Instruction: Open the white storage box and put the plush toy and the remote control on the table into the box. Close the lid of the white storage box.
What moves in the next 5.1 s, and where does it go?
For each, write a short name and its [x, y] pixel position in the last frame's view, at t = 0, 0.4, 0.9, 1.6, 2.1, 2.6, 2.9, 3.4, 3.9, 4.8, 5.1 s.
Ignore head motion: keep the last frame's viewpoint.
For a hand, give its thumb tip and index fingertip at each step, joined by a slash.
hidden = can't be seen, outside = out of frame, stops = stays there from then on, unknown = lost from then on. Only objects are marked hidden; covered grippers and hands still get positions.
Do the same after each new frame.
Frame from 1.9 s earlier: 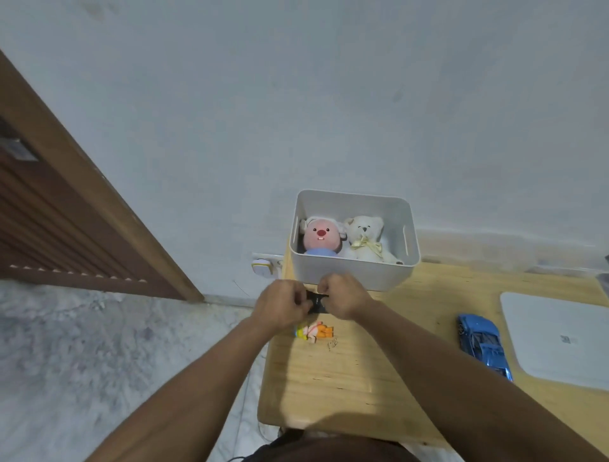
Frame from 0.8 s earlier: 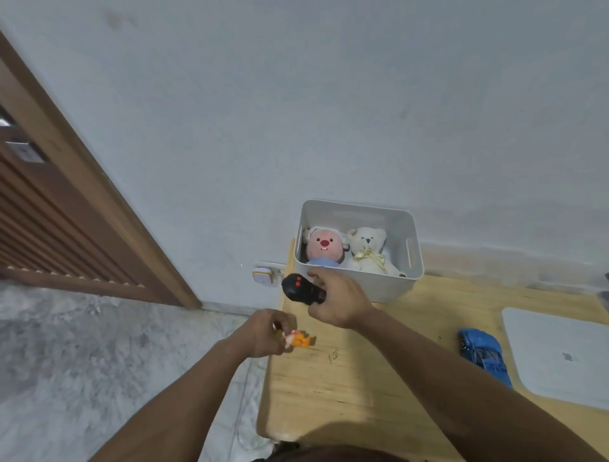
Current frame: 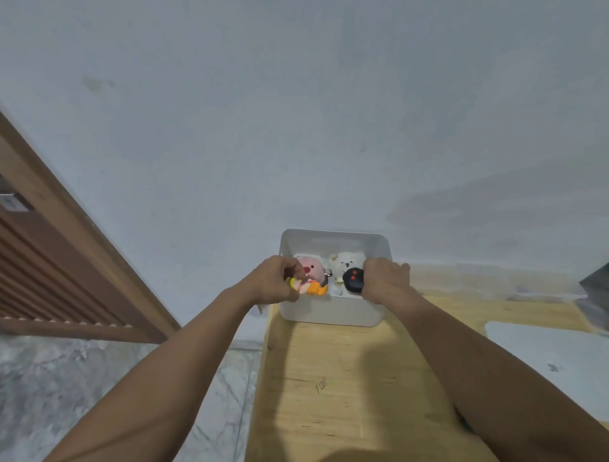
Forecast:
black remote control: [358, 280] [354, 289] [353, 288] [354, 285] [353, 285] [354, 284] [357, 283] [377, 288] stops
small orange and yellow doll: [308, 287] [314, 261] [327, 275] [332, 279] [332, 272] stops
white storage box lid: [555, 368] [555, 368] [555, 368] [555, 368] [555, 368] [555, 368] [555, 368] [555, 368] [555, 368] [572, 355] [546, 319]
left hand: [294, 297]/[303, 283] [316, 274]/[306, 251] [315, 272]/[317, 260] [328, 270]/[332, 261] [330, 274]/[328, 257] [328, 268]/[328, 255] [317, 255]/[309, 257] [377, 274]/[364, 269] [520, 329]/[503, 307] [543, 329]/[512, 333] [491, 300]/[479, 302]
right hand: [370, 283]/[368, 275] [370, 283]/[361, 281] [365, 282]/[356, 276] [368, 285]/[357, 272] [366, 283]/[358, 271] [367, 287]/[355, 271] [380, 284]/[373, 275] [435, 296]/[434, 281] [580, 366]/[584, 349] outside outside

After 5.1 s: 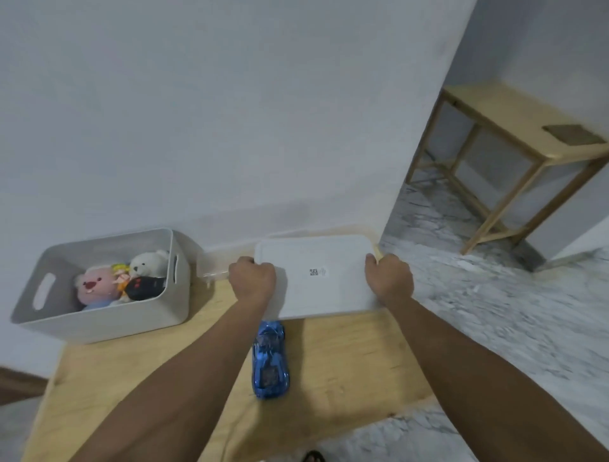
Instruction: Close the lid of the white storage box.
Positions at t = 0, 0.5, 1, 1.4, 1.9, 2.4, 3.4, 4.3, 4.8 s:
white storage box lid: [318, 274] [176, 257] [102, 264] [99, 271] [110, 271] [110, 273] [112, 274] [96, 271] [100, 271]
left hand: [260, 270]/[259, 274] [98, 259]/[108, 265] [15, 274]/[14, 269] [23, 281]/[5, 273] [32, 275]/[40, 282] [31, 271]/[38, 247] [46, 264]/[47, 251] [93, 329]/[78, 258] [108, 326]/[84, 260]
right hand: [373, 254]/[385, 265] [238, 242]/[247, 253] [168, 253]/[177, 257] [165, 259]/[168, 262] [162, 253]/[176, 244] [161, 245]/[167, 229] [165, 248]/[169, 230] [113, 311]/[146, 250] [120, 311]/[144, 254]

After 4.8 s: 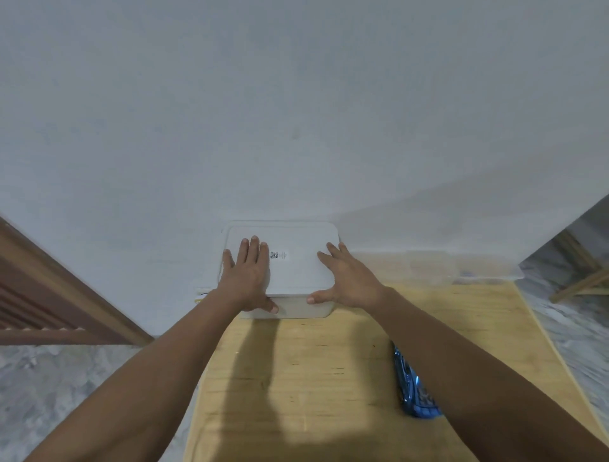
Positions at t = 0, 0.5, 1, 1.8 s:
blue toy car: [413, 385] [413, 385] [413, 385] [404, 350]
left hand: [280, 309]/[263, 242] [356, 309]/[349, 286] [400, 379]/[404, 372] [403, 370]/[385, 332]
right hand: [307, 299]/[320, 248] [397, 295]/[399, 286] [433, 370]/[439, 360] [415, 357]/[412, 333]

